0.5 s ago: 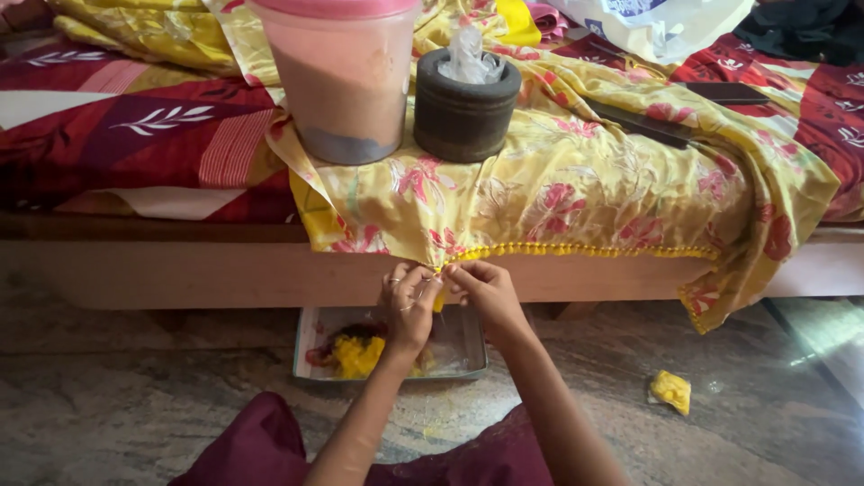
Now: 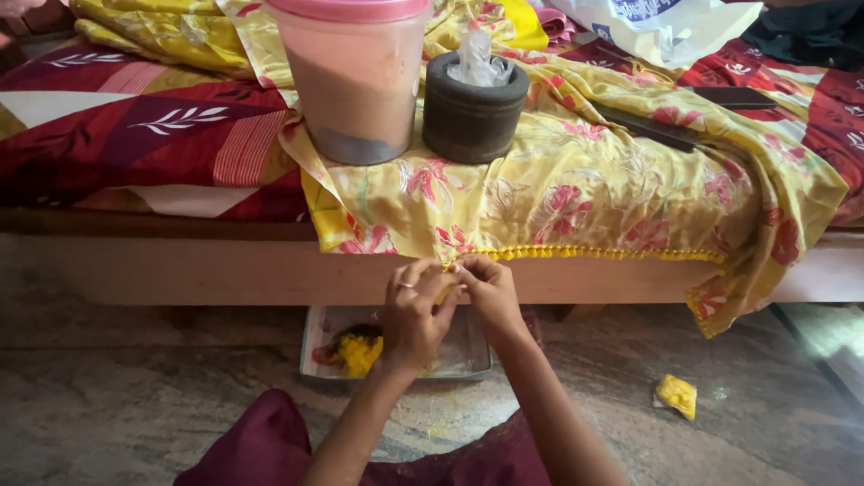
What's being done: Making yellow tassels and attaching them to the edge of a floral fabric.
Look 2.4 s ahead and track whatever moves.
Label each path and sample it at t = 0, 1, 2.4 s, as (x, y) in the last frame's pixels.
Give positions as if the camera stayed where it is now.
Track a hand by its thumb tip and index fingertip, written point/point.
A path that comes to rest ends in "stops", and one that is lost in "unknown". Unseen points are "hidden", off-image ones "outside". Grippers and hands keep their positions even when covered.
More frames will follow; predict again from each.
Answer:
left hand: (454, 286)/(449, 277) (450, 274)/(444, 270) (448, 269)/(444, 265)

